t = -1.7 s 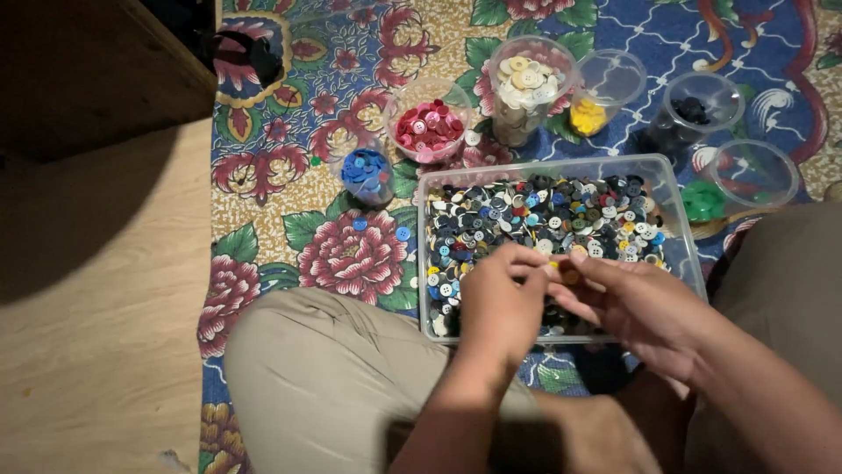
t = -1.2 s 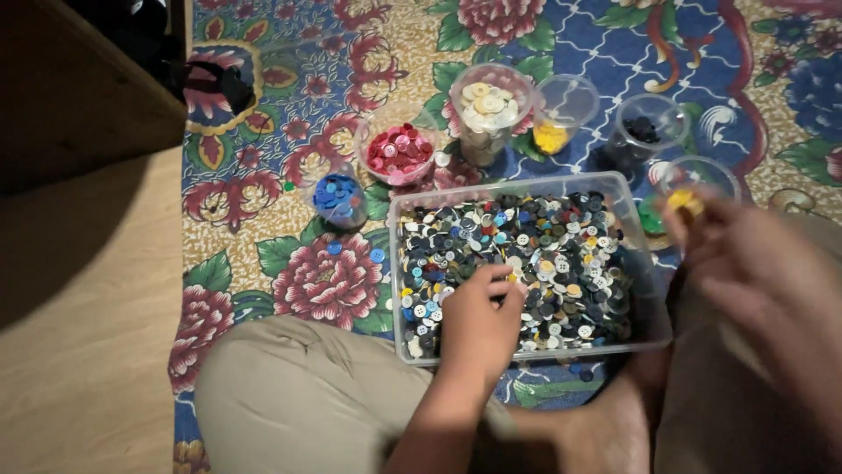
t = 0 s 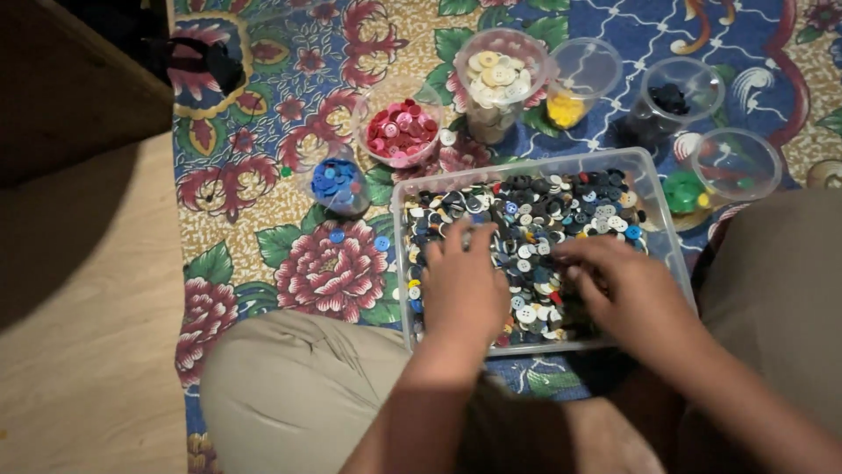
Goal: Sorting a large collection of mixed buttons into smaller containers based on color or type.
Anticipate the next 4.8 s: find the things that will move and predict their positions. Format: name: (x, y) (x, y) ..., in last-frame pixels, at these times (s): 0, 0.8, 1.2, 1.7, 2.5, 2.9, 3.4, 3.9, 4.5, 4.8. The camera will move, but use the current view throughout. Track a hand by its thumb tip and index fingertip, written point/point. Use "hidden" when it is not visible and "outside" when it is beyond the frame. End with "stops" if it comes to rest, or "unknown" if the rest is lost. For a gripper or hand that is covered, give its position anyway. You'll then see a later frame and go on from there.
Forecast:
left hand: (496, 277)/(493, 231) (535, 303)/(524, 262) (491, 276)/(491, 244) (500, 294)/(496, 258) (503, 290)/(505, 284) (507, 299)/(510, 292) (507, 262)/(509, 242) (504, 259)/(504, 240) (509, 236)/(514, 219) (501, 230)/(509, 230)
right hand: (574, 278)/(560, 258) (577, 298)/(555, 278) (524, 257)/(497, 236) (583, 217)/(566, 201) (589, 288)/(568, 286) (541, 221)/(541, 194) (571, 228)/(551, 210) (561, 213)/(556, 200) (577, 229)/(578, 229) (580, 234)/(565, 216)

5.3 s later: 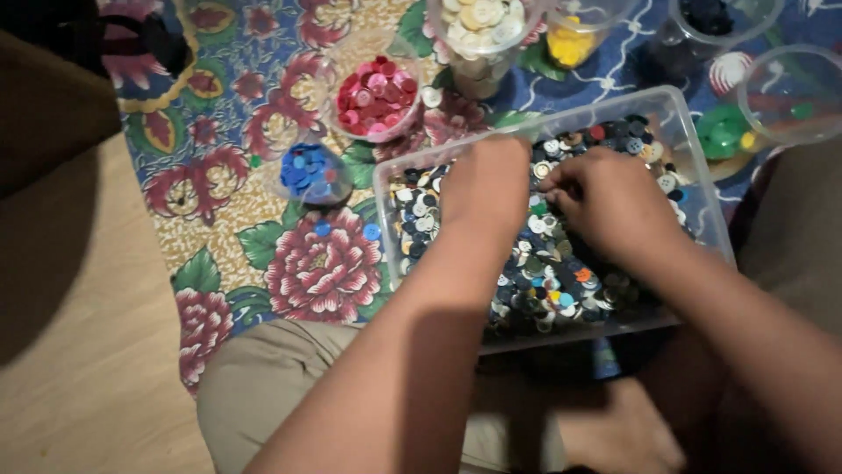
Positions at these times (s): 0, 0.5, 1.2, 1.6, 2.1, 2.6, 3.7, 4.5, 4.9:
pile of mixed buttons: (542, 230) (543, 233) (529, 243) (540, 236) (540, 238) (532, 229) (526, 243) (515, 232) (479, 258)
green button: hidden hidden hidden hidden hidden hidden hidden (649, 193) (701, 151)
left hand: (505, 164)/(512, 170) (508, 184)/(515, 184) (470, 229)/(468, 219) (518, 227)/(529, 222) (473, 226)/(472, 220) (474, 197)/(460, 154) (512, 237)/(513, 226) (580, 278)/(576, 272) (597, 255)/(604, 235)
right hand: (558, 201)/(555, 191) (543, 226)/(543, 220) (608, 196)/(585, 183) (618, 182)/(591, 171) (586, 211)/(576, 197) (566, 199)/(568, 175) (572, 246)/(567, 229) (658, 210)/(632, 188) (660, 228)/(633, 230)

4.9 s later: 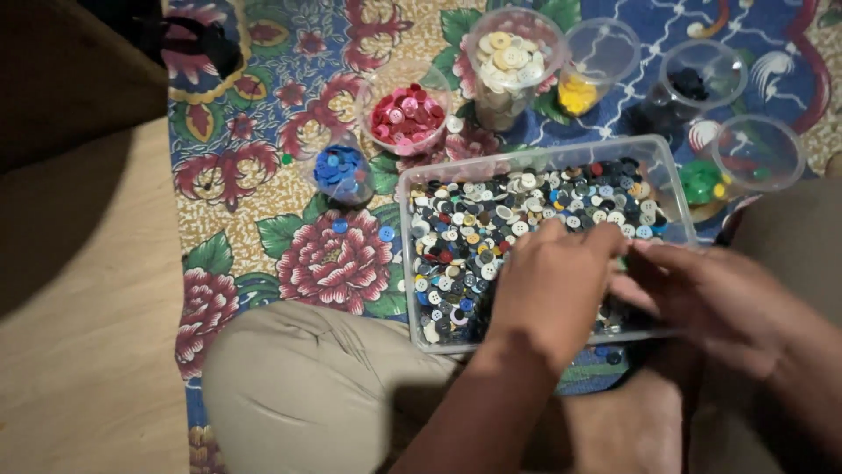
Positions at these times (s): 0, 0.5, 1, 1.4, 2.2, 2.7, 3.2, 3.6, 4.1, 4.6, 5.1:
pile of mixed buttons: (520, 237) (520, 237) (531, 268) (522, 266) (533, 251) (537, 256) (538, 250) (532, 254) (536, 254) (531, 258) (529, 260)
green button: (691, 193) (746, 156) hidden hidden hidden hidden hidden hidden hidden hidden hidden
left hand: (605, 264)/(611, 248) (592, 262)/(590, 224) (517, 266)/(509, 235) (467, 273)/(461, 234) (466, 233)/(445, 189) (506, 224)/(501, 211) (518, 306)/(520, 295) (529, 315)/(522, 317) (507, 259)/(501, 235) (477, 285)/(481, 243) (472, 279)/(476, 238)
right hand: (654, 254)/(629, 255) (809, 164)/(771, 147) (591, 273)/(585, 225) (588, 244)/(567, 217) (603, 229)/(611, 180) (509, 235)/(501, 227) (670, 271)/(631, 261) (623, 309)/(585, 313) (583, 238)/(552, 210) (557, 246)/(554, 225) (611, 236)/(597, 207)

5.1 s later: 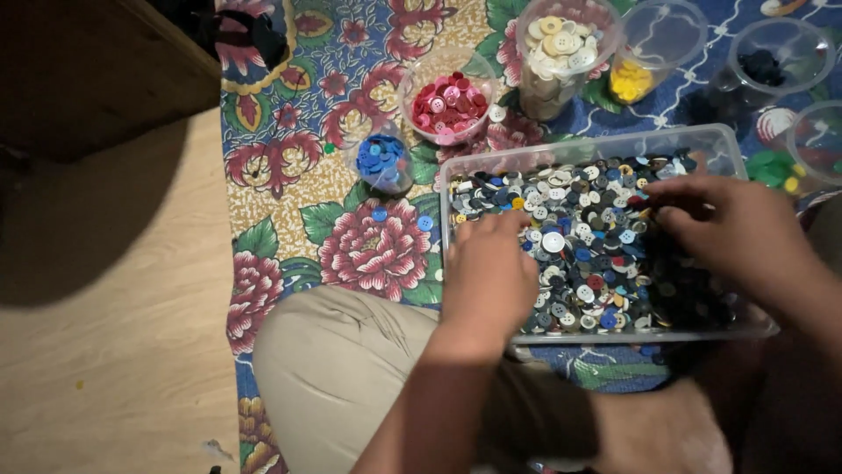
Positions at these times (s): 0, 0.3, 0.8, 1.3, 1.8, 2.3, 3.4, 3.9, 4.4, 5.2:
pile of mixed buttons: (581, 244) (583, 224) (600, 234) (580, 235) (576, 243) (576, 243) (576, 243) (578, 246) (581, 273) (580, 248)
bunch of white buttons: hidden (558, 249) (686, 197) (672, 187) (658, 177) (638, 225) hidden hidden hidden hidden
left hand: (518, 262)/(524, 220) (532, 267)/(540, 232) (558, 198)/(564, 174) (547, 204)/(554, 201) (553, 210)/(564, 207) (622, 203)/(617, 171) (539, 257)/(537, 242) (571, 334)/(565, 336) (549, 316)/(533, 278) (527, 316)/(523, 279)
right hand: (671, 223)/(656, 192) (565, 261)/(564, 239) (688, 201)/(669, 183) (596, 206)/(601, 198) (677, 178)/(654, 183) (667, 188)/(627, 183) outside/(615, 9) (629, 324)/(607, 319) (672, 316)/(617, 261) (681, 259)/(655, 231)

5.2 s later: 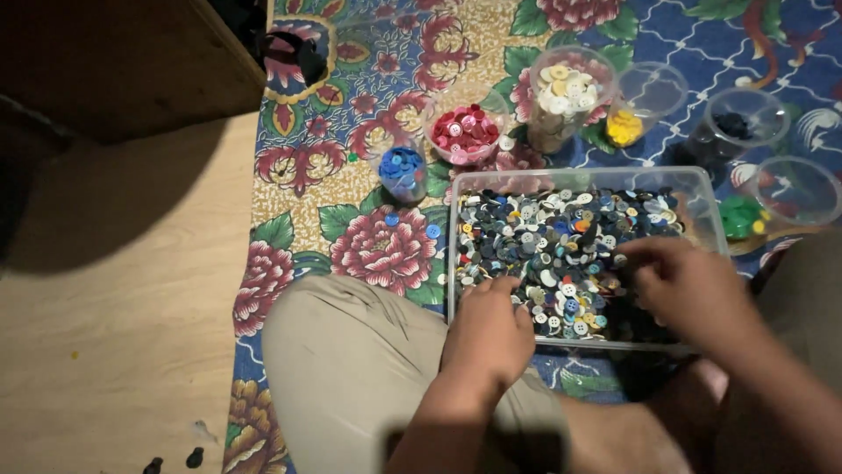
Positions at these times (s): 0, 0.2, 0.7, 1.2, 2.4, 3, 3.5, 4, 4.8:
pile of mixed buttons: (566, 261) (566, 260) (585, 254) (575, 228) (567, 263) (577, 253) (578, 245) (570, 251) (566, 258)
left hand: (516, 315)/(514, 285) (517, 317)/(515, 284) (564, 282)/(569, 248) (637, 252)/(635, 249) (505, 278)/(520, 250) (560, 297)/(553, 306) (544, 282)/(538, 275) (566, 306)/(567, 305) (540, 309)/(534, 300)
right hand: (649, 280)/(629, 256) (679, 288)/(674, 256) (702, 250)/(686, 242) (648, 253)/(632, 245) (717, 217)/(706, 212) (652, 273)/(621, 268) (580, 272)/(576, 263) (629, 256)/(605, 261) (615, 262)/(604, 264)

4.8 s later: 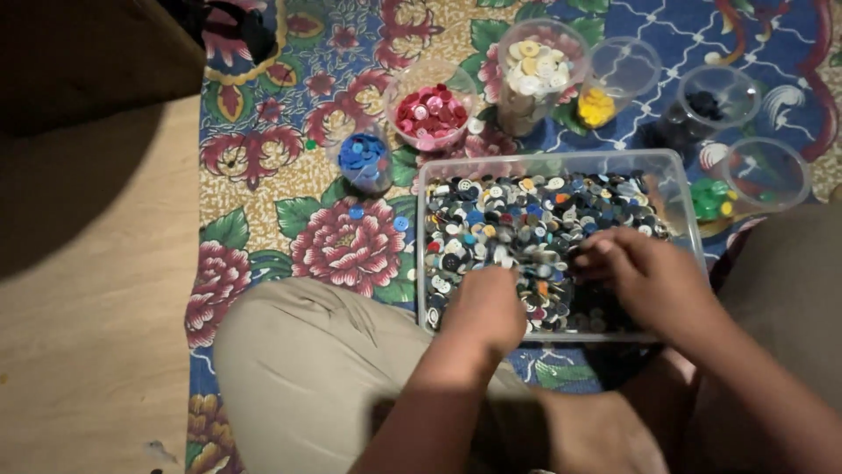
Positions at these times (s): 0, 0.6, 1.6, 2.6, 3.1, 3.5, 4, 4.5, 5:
left hand: (517, 302)/(511, 291) (492, 271)/(465, 214) (538, 262)/(507, 215) (547, 321)/(532, 271) (503, 294)/(464, 237) (502, 298)/(479, 255) (498, 302)/(488, 262) stops
right hand: (592, 249)/(580, 250) (546, 283)/(530, 287) (607, 275)/(590, 264) (791, 217)/(781, 191) (611, 284)/(598, 241) (566, 300)/(540, 265) (528, 264)/(525, 246) (613, 247)/(609, 219) (618, 221)/(617, 206)

